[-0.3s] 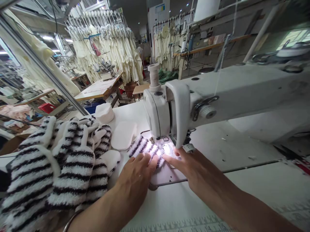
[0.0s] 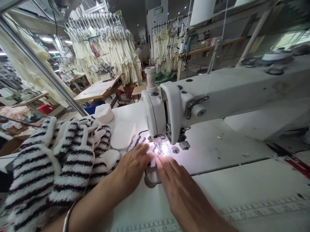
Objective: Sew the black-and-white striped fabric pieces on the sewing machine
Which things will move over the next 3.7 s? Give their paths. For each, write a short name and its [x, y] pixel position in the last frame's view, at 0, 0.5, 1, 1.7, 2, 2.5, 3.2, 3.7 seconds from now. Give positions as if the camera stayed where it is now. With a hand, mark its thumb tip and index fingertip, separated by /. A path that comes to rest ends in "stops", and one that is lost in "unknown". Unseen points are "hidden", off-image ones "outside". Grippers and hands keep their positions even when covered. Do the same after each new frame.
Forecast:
black-and-white striped fabric piece: [143, 153] [146, 158] [149, 164] [152, 161] [151, 159] [149, 149] [143, 139] [141, 138]
left hand: [149, 160]/[156, 160] [151, 164]/[158, 158] [147, 169]/[154, 165] [154, 177]/[155, 181] [151, 185]/[158, 182] [161, 174]/[166, 170] [149, 157]/[155, 151] [152, 169]/[156, 156]
right hand: [173, 178]/[156, 158] [178, 170]/[161, 160] [180, 165]/[162, 162] [206, 196]/[174, 174] [182, 203]/[159, 177] [184, 177]/[165, 166] [193, 184]/[165, 163] [195, 189]/[167, 169]

